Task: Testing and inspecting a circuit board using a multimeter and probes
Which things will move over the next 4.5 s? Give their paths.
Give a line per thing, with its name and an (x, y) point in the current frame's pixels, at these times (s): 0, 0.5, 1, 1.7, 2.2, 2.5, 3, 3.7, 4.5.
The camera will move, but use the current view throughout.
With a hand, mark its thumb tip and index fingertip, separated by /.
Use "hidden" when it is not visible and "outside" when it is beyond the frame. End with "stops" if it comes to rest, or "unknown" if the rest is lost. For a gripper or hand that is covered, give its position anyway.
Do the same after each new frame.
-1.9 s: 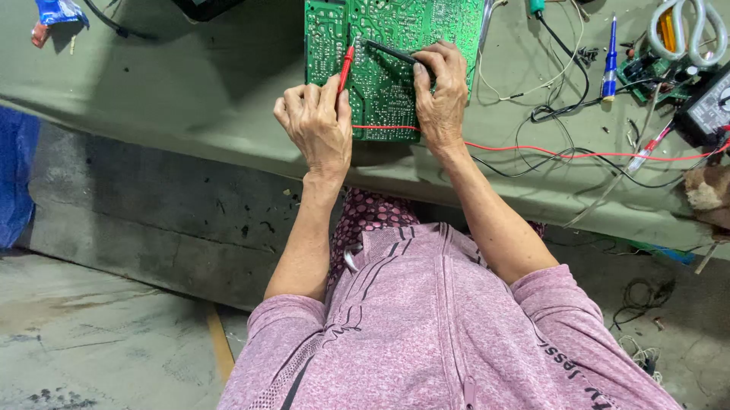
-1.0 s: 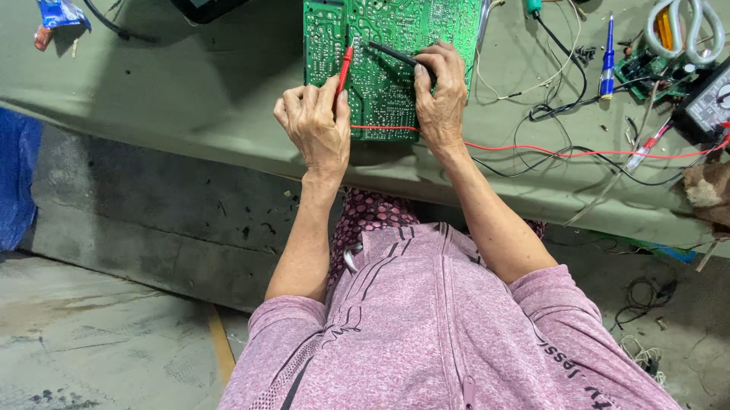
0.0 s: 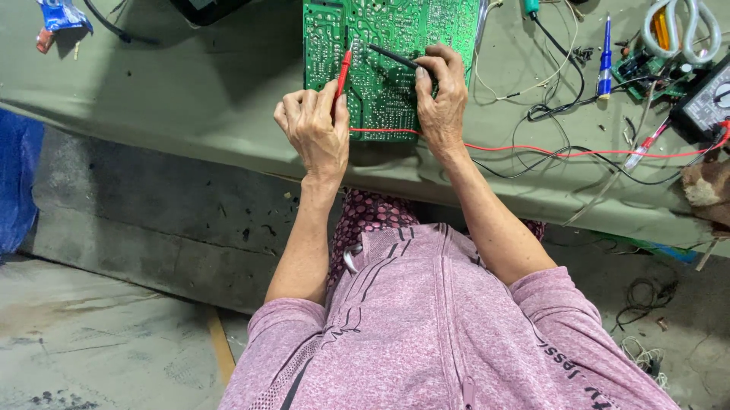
red multimeter probe: (342, 77) (344, 81) (342, 85) (337, 82) (323, 88) stops
black multimeter probe: (404, 60) (399, 64) (402, 68) (404, 65) (383, 63) (380, 64) (381, 63) (380, 67) (381, 69)
left hand: (340, 94)/(336, 84) (341, 97)/(336, 86) (342, 101)/(337, 88) (339, 101)/(333, 90) (324, 104)/(319, 93) (325, 104)/(317, 90) (325, 103)/(320, 90) (328, 103)/(321, 92) (329, 108)/(322, 95)
right hand: (422, 70)/(417, 65) (418, 72)/(413, 69) (419, 73)/(414, 70) (421, 73)/(416, 70) (400, 68)/(397, 65) (396, 70)/(393, 67) (401, 70)/(398, 67) (397, 73)/(394, 70) (398, 75)/(395, 72)

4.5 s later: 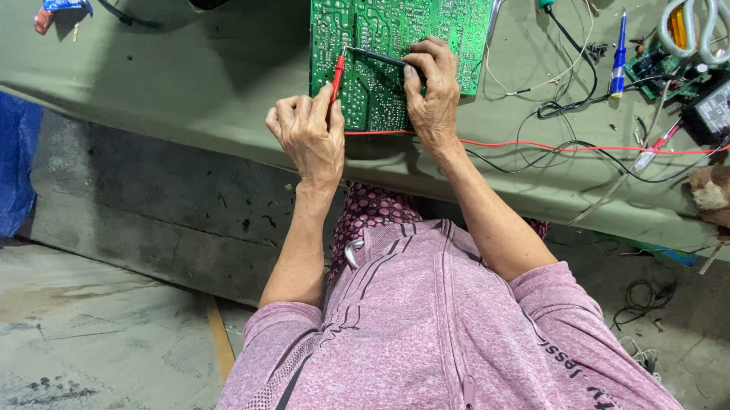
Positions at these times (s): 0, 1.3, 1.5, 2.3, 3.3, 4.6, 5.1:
red multimeter probe: (335, 82) (330, 88) (329, 90) (320, 91) (332, 78) (373, 42) (378, 42)
black multimeter probe: (391, 60) (389, 66) (385, 68) (375, 67) (397, 53) (432, 37) (441, 41)
left hand: (336, 99)/(330, 85) (330, 107)/(325, 98) (329, 109)/(322, 99) (321, 111)/(316, 99) (335, 99)/(326, 85) (367, 57)/(364, 45) (372, 57)/(368, 43)
right hand: (408, 67)/(405, 64) (410, 73)/(405, 70) (404, 75)/(401, 72) (395, 73)/(390, 67) (416, 63)/(412, 56) (449, 48)/(445, 44) (458, 53)/(453, 47)

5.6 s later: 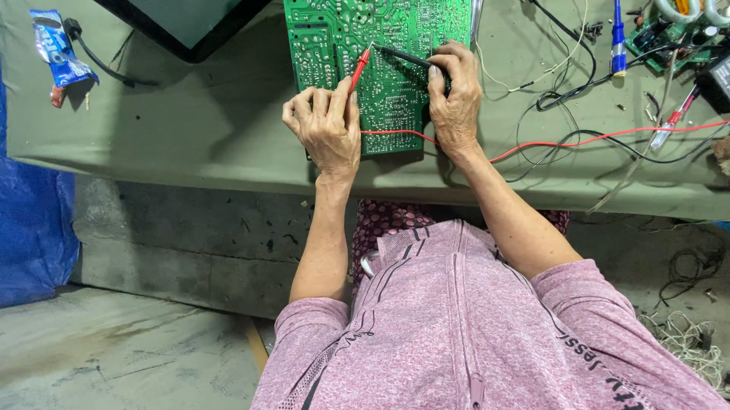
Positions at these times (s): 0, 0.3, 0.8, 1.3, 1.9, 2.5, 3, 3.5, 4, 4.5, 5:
red multimeter probe: (357, 74) (356, 79) (359, 81) (358, 79) (364, 88) (364, 87) (363, 88) (364, 90) (364, 93) stops
black multimeter probe: (415, 60) (419, 62) (418, 65) (423, 64) (430, 71) (424, 72) (426, 72) (425, 73) (426, 76) stops
left hand: (352, 89)/(348, 79) (350, 94)/(348, 84) (352, 97)/(349, 86) (352, 96)/(347, 85) (359, 102)/(354, 94) (358, 101)/(354, 91) (357, 102)/(354, 94) (357, 104)/(354, 95) (357, 107)/(354, 98) stops
right hand: (435, 68)/(432, 64) (440, 70)/(434, 65) (439, 74)/(433, 69) (443, 73)/(435, 68) (450, 81)/(445, 75) (442, 81)/(438, 75) (446, 82)/(440, 78) (443, 83)/(439, 77) (445, 86)/(440, 81) stops

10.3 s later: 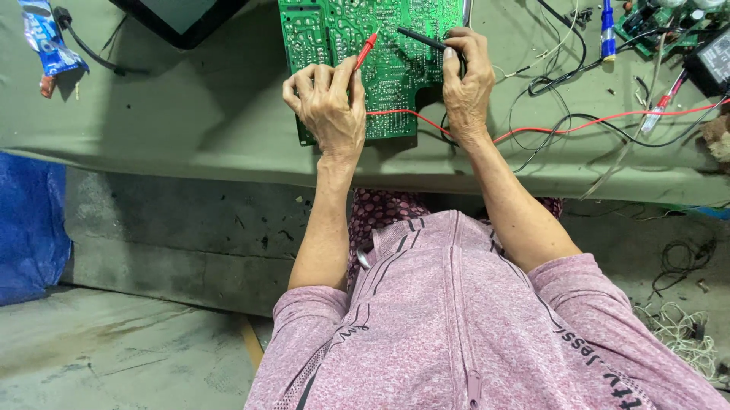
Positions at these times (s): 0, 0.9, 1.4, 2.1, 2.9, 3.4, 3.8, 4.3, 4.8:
red multimeter probe: (362, 58) (371, 41) (372, 37) (374, 37) (380, 10) (379, 13) (378, 16) (377, 21) (374, 27)
black multimeter probe: (431, 42) (430, 36) (435, 28) (434, 28) (441, 9) (438, 9) (439, 8) (437, 12) (441, 14)
left hand: (355, 70)/(351, 60) (364, 52)/(361, 45) (368, 46)/(365, 39) (370, 46)/(366, 40) (376, 20)/(372, 13) (376, 25)/(369, 18) (373, 29)/(367, 20) (373, 30)/(366, 22) (371, 37)/(365, 32)
right hand: (452, 53)/(444, 48) (450, 46)/(444, 42) (454, 40)/(448, 33) (453, 41)/(447, 34) (461, 21)/(454, 16) stops

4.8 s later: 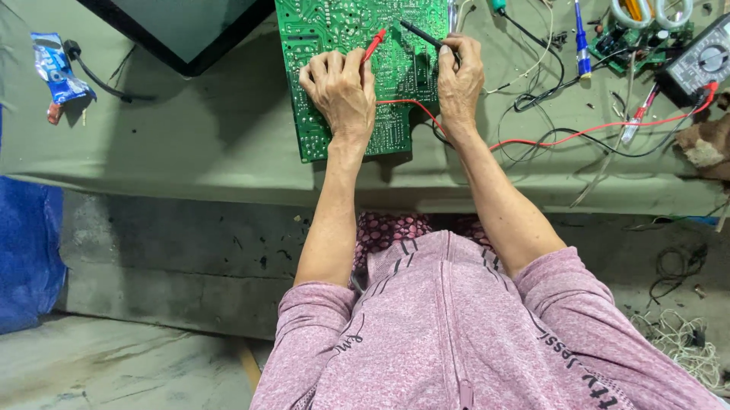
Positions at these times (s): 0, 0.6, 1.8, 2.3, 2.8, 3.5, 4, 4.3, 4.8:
red multimeter probe: (370, 51) (362, 43) (366, 28) (378, 33) (379, 35) (361, 30) (362, 30) (365, 32) (372, 30)
black multimeter probe: (430, 39) (417, 41) (432, 23) (445, 27) (442, 27) (427, 12) (425, 21) (427, 22) (432, 21)
left hand: (366, 60)/(361, 55) (359, 57)/(352, 46) (362, 42)/(358, 35) (374, 43)/(370, 37) (375, 46)/(372, 39) (356, 44)/(352, 35) (356, 43)/(352, 34) (357, 43)/(355, 36) (365, 44)/(364, 34)
right hand: (447, 49)/(441, 45) (434, 51)/(428, 48) (451, 30)/(443, 23) (465, 36)/(457, 31) (460, 36)/(454, 30) (447, 17)/(442, 13) (443, 28)/(437, 24) (446, 31)/(440, 27) (452, 31)/(444, 26)

